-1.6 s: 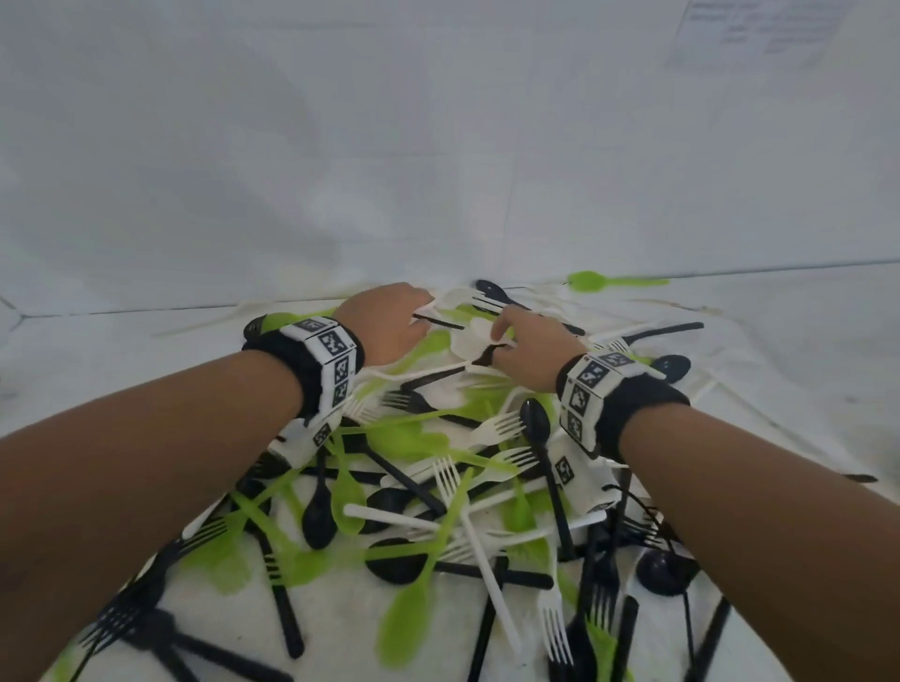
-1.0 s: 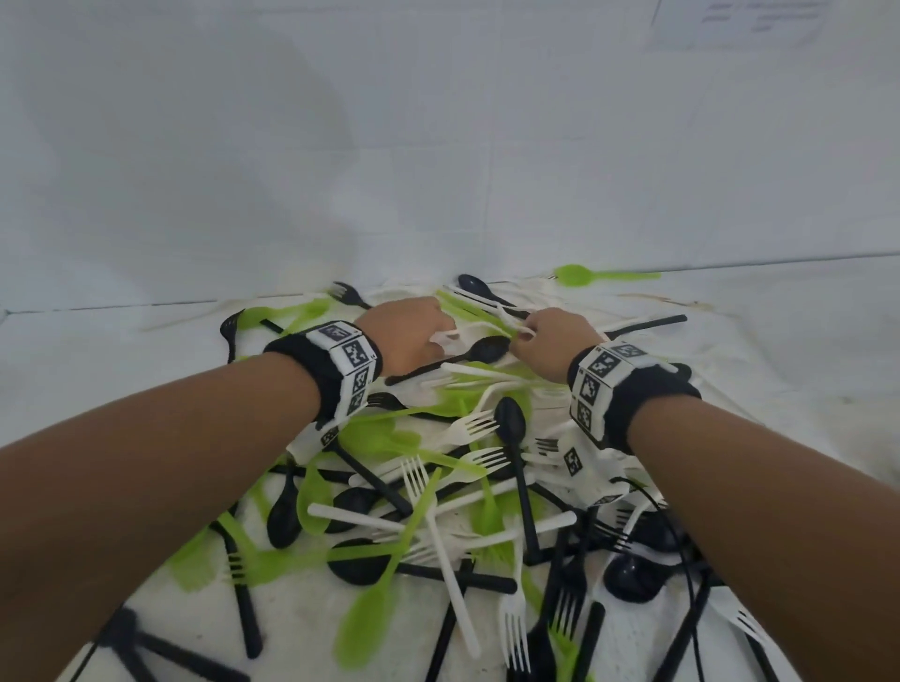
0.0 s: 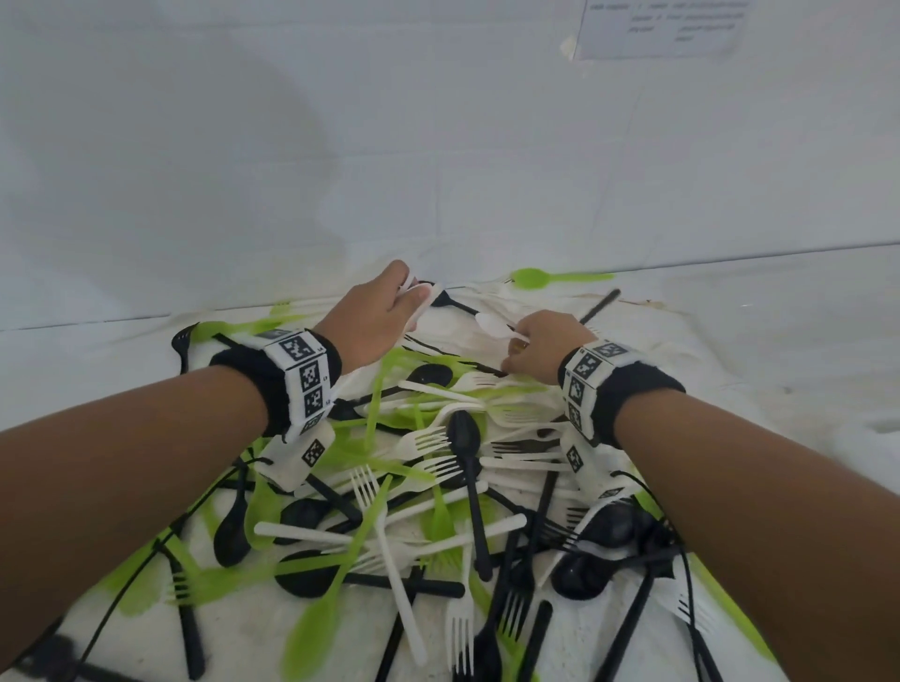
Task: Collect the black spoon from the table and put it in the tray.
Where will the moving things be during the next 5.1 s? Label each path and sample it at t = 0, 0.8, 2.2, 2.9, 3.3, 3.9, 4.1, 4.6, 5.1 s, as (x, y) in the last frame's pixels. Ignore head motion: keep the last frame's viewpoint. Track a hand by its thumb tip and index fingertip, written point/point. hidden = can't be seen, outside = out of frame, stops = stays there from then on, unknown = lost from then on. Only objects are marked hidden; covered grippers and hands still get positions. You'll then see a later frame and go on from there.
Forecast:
white plastic spoons: (498, 328) (499, 325) (430, 390) (394, 378) (345, 389) (253, 409) (165, 482) (120, 480) (152, 502)
white plastic spoon: (419, 300) (432, 344) (326, 446) (275, 537) (118, 499) (128, 445) (131, 484) hidden hidden
left hand: (425, 285)/(406, 304) (442, 376)/(440, 334) (335, 476)/(293, 485) (257, 572)/(292, 520) (154, 472)/(142, 492) (132, 475)/(173, 468) (153, 531)/(187, 528) outside/(12, 569) outside
right hand: (507, 363)/(523, 360) (502, 364)/(518, 346) (441, 420)/(460, 418) (409, 408)/(417, 375) (245, 406)/(280, 405) (273, 413)/(256, 420) (151, 450)/(150, 465) (125, 478)/(152, 463) (138, 503)/(175, 489)

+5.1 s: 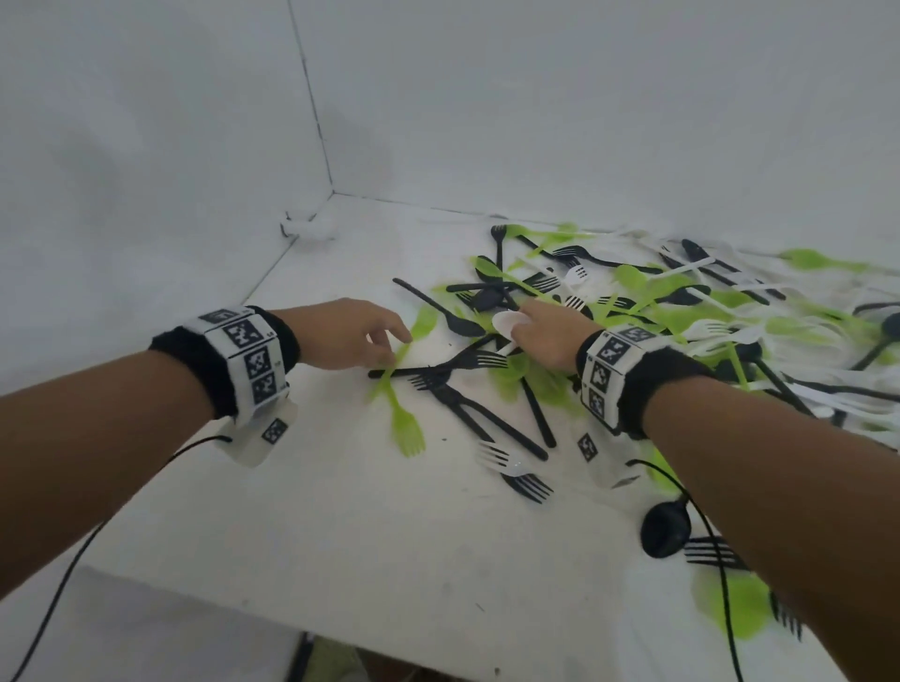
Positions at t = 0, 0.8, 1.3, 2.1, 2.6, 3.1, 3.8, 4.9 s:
white plastic spoons: (509, 325) (687, 281) (698, 337) (770, 332) (861, 388) (831, 378) outside (857, 311)
left hand: (394, 353)/(411, 343) (538, 338)/(493, 337) (587, 294)/(596, 288) (688, 401)/(699, 352) (702, 393)/(657, 374) (844, 362)/(830, 379) outside (858, 300)/(876, 285)
right hand: (512, 319)/(517, 324) (685, 292)/(684, 289) (703, 333)/(704, 341) (786, 338)/(783, 340) (879, 387)/(873, 389) (841, 379)/(885, 318) (890, 343)/(860, 350) (880, 316)/(824, 351)

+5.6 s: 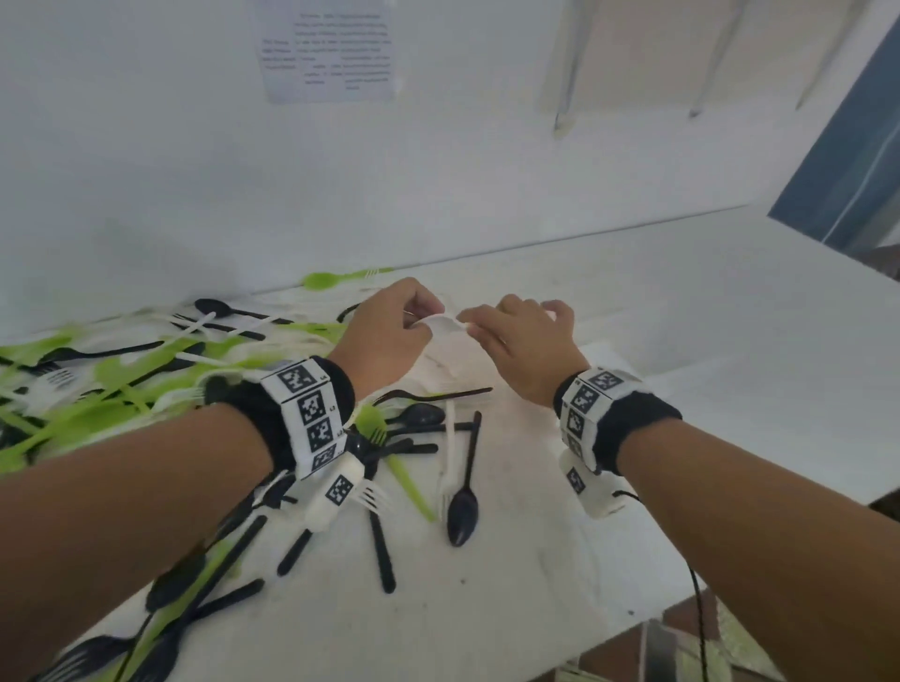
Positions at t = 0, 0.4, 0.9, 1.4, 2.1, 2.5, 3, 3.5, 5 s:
white plastic spoons: (444, 325) (584, 350) (590, 363) (595, 374) (599, 395) (604, 400) (606, 410) (591, 412) hidden
left hand: (433, 325)/(439, 316) (598, 371)/(562, 329) (589, 404)/(569, 362) (577, 413)/(570, 368) (574, 414)/(569, 362) (569, 409)/(563, 357) (582, 402)/(565, 361) (561, 399)/(578, 359) (323, 458)/(349, 446)
right hand: (477, 322)/(459, 316) (610, 340)/(596, 341) (609, 354)/(609, 359) (611, 364)/(606, 365) (611, 387)/(610, 390) (612, 383)/(617, 390) (606, 396)/(604, 402) (596, 397)/(596, 398) (394, 391)/(391, 396)

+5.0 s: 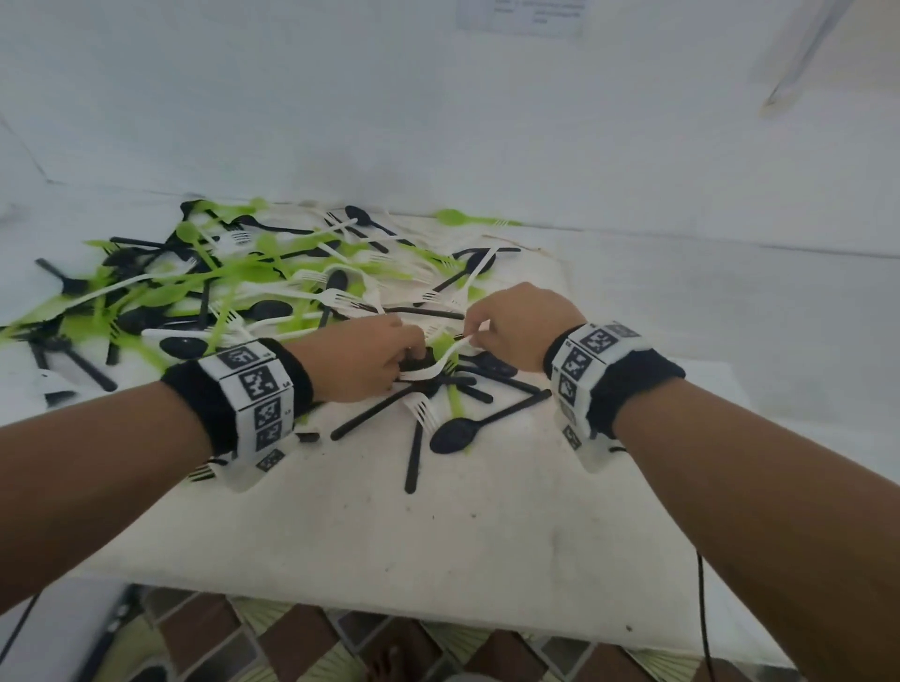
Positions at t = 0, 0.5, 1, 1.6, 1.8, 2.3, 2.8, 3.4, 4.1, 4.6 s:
bunch of white plastic forks: (426, 412) (425, 411) (352, 245) (372, 329) (384, 327) (366, 325) (418, 294) (434, 298) (501, 309) (430, 257)
bunch of white plastic forks: (447, 357) (487, 299) (461, 278) (424, 304) (424, 290) (418, 269) (515, 274) (501, 300) (566, 255) (498, 316)
left hand: (390, 359)/(415, 359) (415, 405)/(436, 393) (354, 209)/(376, 209) (375, 342)/(346, 339) (385, 344)/(365, 343) (350, 327)/(361, 322) (415, 308)/(400, 307) (423, 304)/(411, 310) (500, 310)/(496, 306) (420, 267)/(416, 258)
right hand: (470, 325)/(467, 331) (496, 317)/(502, 317) (476, 300)/(472, 306) (429, 311)/(445, 327) (417, 292)/(436, 298) (414, 287)/(425, 289) (524, 292)/(544, 293) (531, 314)/(528, 315) (564, 273)/(579, 257) (482, 331)/(502, 336)

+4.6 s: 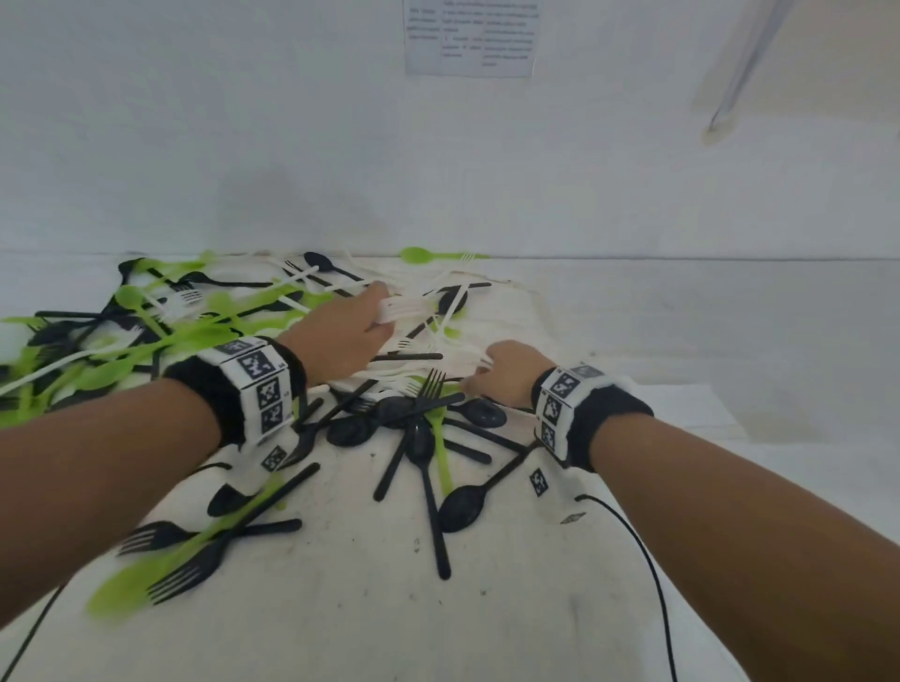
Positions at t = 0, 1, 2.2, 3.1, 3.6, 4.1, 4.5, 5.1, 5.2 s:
bunch of white plastic forks: (404, 309) (384, 348) (265, 393) (402, 379) (343, 278) (235, 287) (279, 367) (313, 426) (321, 407)
bunch of white plastic forks: (478, 360) (482, 356) (378, 352) (462, 294) (455, 305) (384, 316) (382, 285) (339, 292) (354, 289)
left hand: (394, 321)/(388, 312) (374, 362)/(366, 355) (252, 416)/(225, 426) (387, 393)/(376, 382) (364, 294)/(365, 316) (256, 307)/(256, 330) (277, 383)/(256, 391) (275, 421)/(288, 419) (299, 414)/(296, 411)
right hand: (464, 378)/(485, 380) (508, 371)/(509, 369) (384, 368)/(410, 369) (470, 306)/(482, 306) (457, 338)/(471, 331) (400, 331)/(418, 329) (397, 299)/(412, 301) (345, 312)/(364, 319) (367, 313)/(384, 312)

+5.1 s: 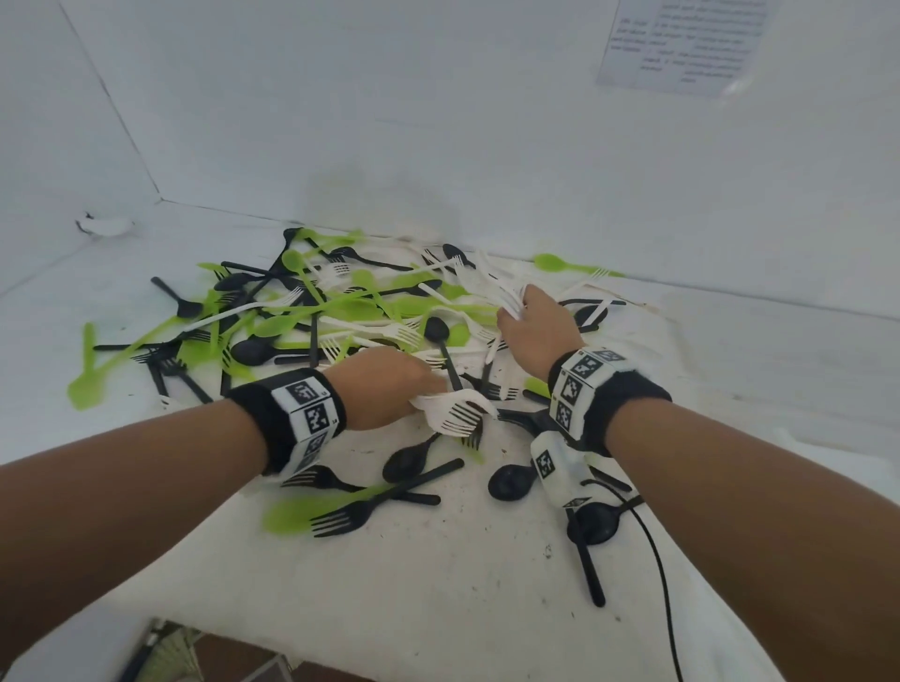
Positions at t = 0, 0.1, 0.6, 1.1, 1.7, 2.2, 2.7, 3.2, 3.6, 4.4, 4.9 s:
bunch of white plastic forks: (453, 409) (466, 394) (558, 289) (628, 307) (636, 326) (648, 338) (612, 339) (619, 346) (614, 343) (626, 327) (623, 340)
bunch of white plastic forks: (499, 287) (514, 287) (655, 284) (708, 302) (707, 322) (714, 317) (745, 318) (717, 308) (707, 304) (713, 309) (696, 321)
left hand: (421, 397)/(431, 399) (447, 396)/(443, 392) (588, 305)/(563, 326) (670, 313)/(662, 328) (683, 337)/(667, 344) (676, 361)/(666, 366) (646, 351)/(637, 355) (660, 326)/(661, 345) (650, 327)/(653, 350) (654, 347)/(625, 336) (652, 331)/(642, 335)
right hand: (501, 307)/(517, 318) (520, 312)/(538, 314) (645, 297)/(634, 330) (675, 313)/(679, 303) (694, 319)/(667, 339) (701, 320)/(687, 335) (715, 319)/(711, 344) (698, 305)/(669, 332) (676, 302)/(644, 326) (677, 308)/(651, 329) (669, 315)/(640, 335)

